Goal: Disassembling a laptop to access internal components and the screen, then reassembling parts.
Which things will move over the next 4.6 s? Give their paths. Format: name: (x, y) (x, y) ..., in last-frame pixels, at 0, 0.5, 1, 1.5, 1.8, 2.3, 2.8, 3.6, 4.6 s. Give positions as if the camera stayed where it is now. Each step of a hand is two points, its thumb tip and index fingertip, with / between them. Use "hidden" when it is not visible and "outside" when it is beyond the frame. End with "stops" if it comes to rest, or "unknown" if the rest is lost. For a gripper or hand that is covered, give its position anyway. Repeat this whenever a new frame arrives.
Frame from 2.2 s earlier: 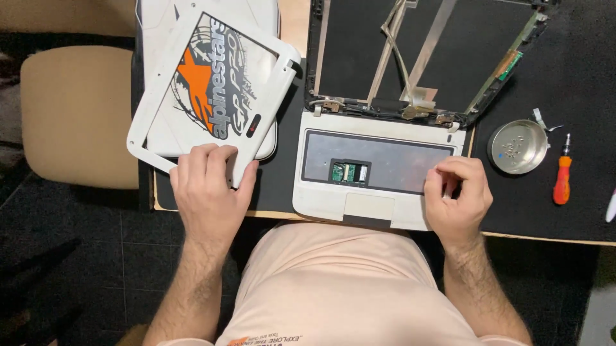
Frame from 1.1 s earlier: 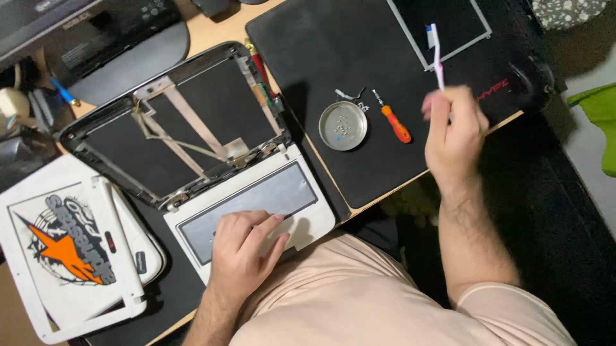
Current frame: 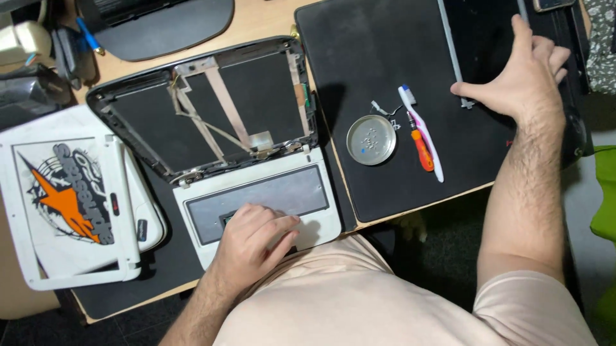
LCD screen panel: (486, 43) (389, 130) (253, 251) (238, 236) (247, 220) (244, 206) (246, 207) (271, 282) (262, 279)
open white laptop: (246, 171) (246, 171) (246, 171) (246, 171) (246, 171) (246, 171) (243, 160) (259, 229) (250, 230)
left hand: (294, 229)/(295, 224) (248, 238)/(234, 234) (198, 267)/(209, 256) (164, 239)/(163, 210) (184, 236)/(166, 204) (190, 224)/(171, 202) (189, 209)/(151, 169) (201, 278)/(170, 232) (197, 274)/(168, 226)

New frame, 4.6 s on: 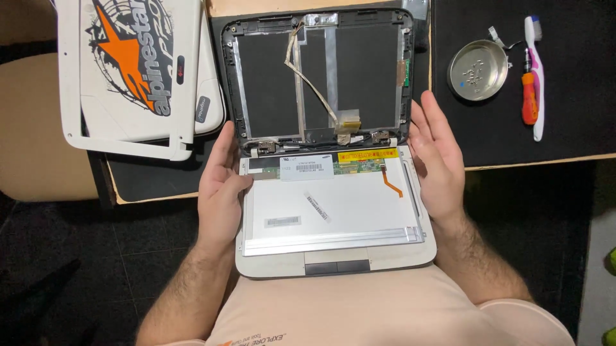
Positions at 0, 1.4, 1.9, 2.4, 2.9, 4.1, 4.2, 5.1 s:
left hand: (249, 184)/(229, 126) (226, 142)/(230, 121) (226, 126)/(235, 110) (226, 133)/(229, 112) (248, 146)/(220, 128) (261, 151)/(217, 101) (259, 161)/(203, 106) (317, 262)/(314, 162)
right hand: (415, 141)/(428, 99) (416, 127)/(423, 107) (417, 120)/(422, 93) (425, 121)/(428, 112) (444, 145)/(438, 154) (440, 219)/(453, 219) (443, 227)/(464, 227) (352, 151)/(351, 140)

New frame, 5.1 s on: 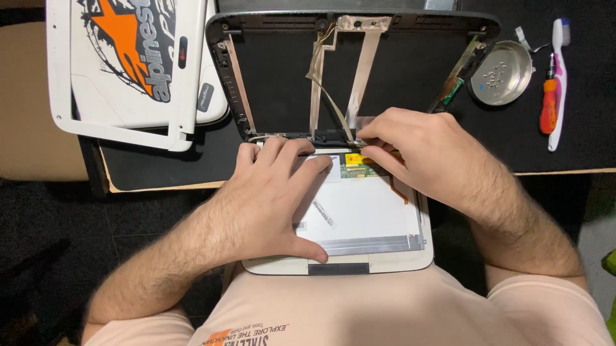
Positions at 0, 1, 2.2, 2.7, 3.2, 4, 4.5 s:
LCD screen panel: (337, 202) (328, 192) stops
left hand: (322, 262)/(325, 159) (314, 249)/(329, 163) (322, 251)/(345, 168) (321, 253)/(345, 168) (320, 253)/(347, 163) (318, 247)/(336, 166) (319, 249)/(335, 165)
right hand: (366, 150)/(365, 138) (363, 158)/(360, 153) (355, 150)/(351, 139) (357, 154)/(357, 140) (359, 154)/(357, 138) (364, 149)/(357, 143) (358, 154)/(352, 144)

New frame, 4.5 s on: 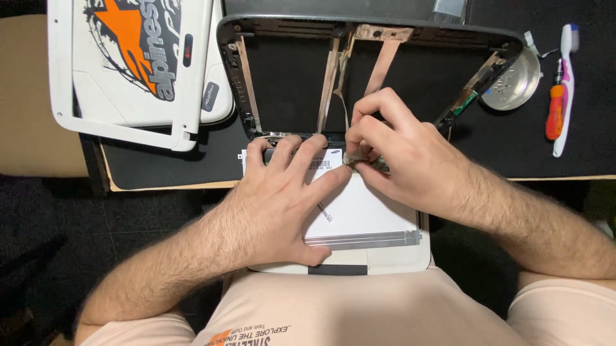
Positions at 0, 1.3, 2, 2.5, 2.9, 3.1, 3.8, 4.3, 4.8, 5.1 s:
left hand: (322, 253)/(341, 170) (322, 251)/(324, 177) (323, 252)/(326, 176) (323, 253)/(324, 178) (324, 252)/(324, 176) (324, 252)/(325, 175) (324, 252)/(328, 176) (323, 249)/(329, 176) (333, 228)/(323, 166) (214, 154)/(250, 159)
right hand: (364, 158)/(358, 149) (370, 161)/(365, 151) (368, 162)/(366, 151) (369, 159)/(368, 149) (369, 160)/(367, 152) (369, 158)/(367, 151) (420, 182)/(390, 161) (415, 190)/(408, 177) (387, 181)/(370, 174) (390, 182)/(367, 173)

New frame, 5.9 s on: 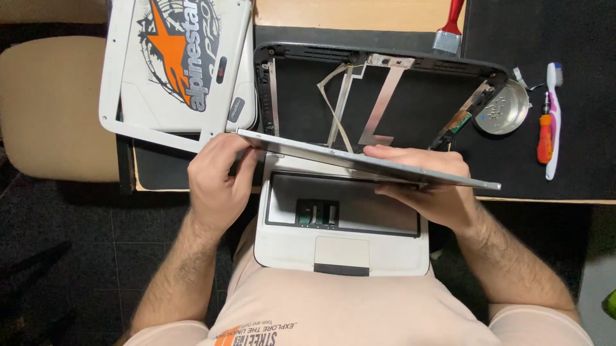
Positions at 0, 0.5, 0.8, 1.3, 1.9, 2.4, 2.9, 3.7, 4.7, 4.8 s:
LCD screen panel: (366, 161) (367, 152) (368, 148) (368, 138) (374, 121) (375, 113) (374, 109) (371, 106) (359, 95) (358, 89)
open white laptop: (345, 178) (345, 178) (345, 178) (345, 178) (340, 168) (342, 166) (343, 164) (346, 163) (350, 158) (350, 154)
left hand: (253, 145)/(261, 142) (253, 139)/(261, 137) (253, 137)/(262, 134) (254, 138)/(264, 135) (260, 138)/(259, 119) (267, 145)/(261, 109) (267, 139)/(262, 106) (265, 137)/(269, 102) (262, 134)/(268, 84) (263, 131)/(268, 76)
right hand: (375, 183)/(375, 159) (385, 170)/(383, 154) (382, 159)/(384, 143) (392, 157)/(395, 145) (445, 136)/(491, 118) (443, 120)/(487, 100) (438, 117)/(491, 93) (451, 120)/(507, 97) (429, 141)/(440, 112) (430, 137)/(440, 107)

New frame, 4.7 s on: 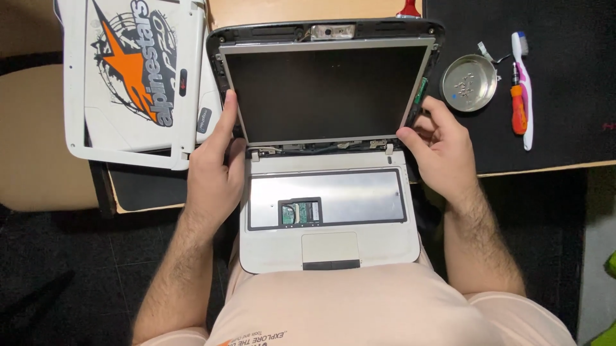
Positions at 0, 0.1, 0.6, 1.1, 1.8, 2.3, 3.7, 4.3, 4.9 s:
LCD screen panel: (325, 92) (323, 87) (328, 114) (333, 126) (327, 129) stops
open white laptop: (324, 157) (323, 153) (332, 181) (338, 193) (333, 193) stops
left hand: (235, 144)/(230, 94) (235, 140)/(229, 87) (245, 168)/(241, 116) (258, 177)/(254, 121) (273, 176)/(252, 119) (266, 179)/(254, 120) (256, 181)/(256, 120) (253, 181)/(257, 127) (273, 176)/(287, 175)
right hand: (404, 129)/(411, 99) (405, 125)/(410, 94) (410, 151)/(410, 112) (406, 161)/(410, 113) (371, 162)/(359, 149) (344, 188)/(319, 188) (346, 190)/(332, 187) (347, 191)/(337, 186) (377, 183)/(353, 183)

